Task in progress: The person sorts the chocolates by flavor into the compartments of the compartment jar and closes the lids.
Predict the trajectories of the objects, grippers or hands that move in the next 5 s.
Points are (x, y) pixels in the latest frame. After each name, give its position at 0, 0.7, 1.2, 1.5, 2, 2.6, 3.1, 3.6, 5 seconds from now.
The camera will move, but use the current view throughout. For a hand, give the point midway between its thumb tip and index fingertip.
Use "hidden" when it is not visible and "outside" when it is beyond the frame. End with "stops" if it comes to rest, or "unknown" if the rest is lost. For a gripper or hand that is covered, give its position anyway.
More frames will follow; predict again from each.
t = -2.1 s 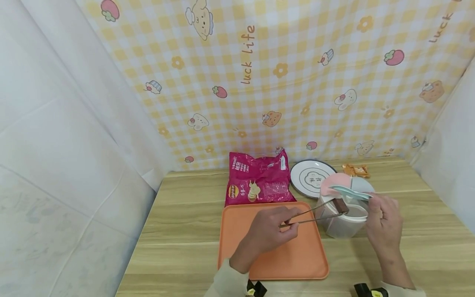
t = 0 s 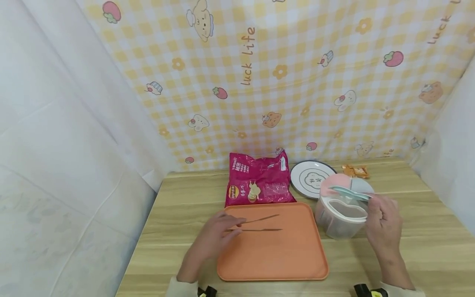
metal tongs: (251, 226) (221, 230) (217, 229) stops
mint green jar lid: (350, 194) (350, 194) (350, 194) (350, 194) (350, 194) (350, 194) (351, 194) (351, 194) (349, 207)
left hand: (242, 229) (211, 232) (209, 232) (208, 232) (208, 232) (225, 216) (296, 214) (333, 196) (338, 202)
right hand: (369, 199) (369, 199) (369, 198) (369, 198) (368, 198) (368, 198) (371, 200) (371, 200) (361, 206)

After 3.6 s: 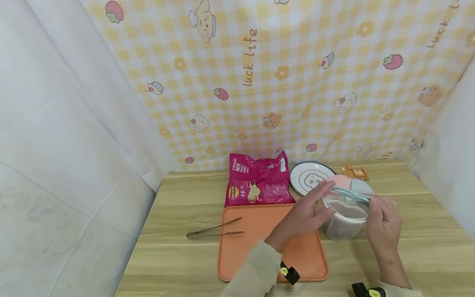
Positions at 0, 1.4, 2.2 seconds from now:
mint green jar lid: (351, 195) (349, 208) (350, 209)
left hand: (333, 197) (338, 203) (338, 210)
right hand: (370, 201) (361, 207) (358, 210)

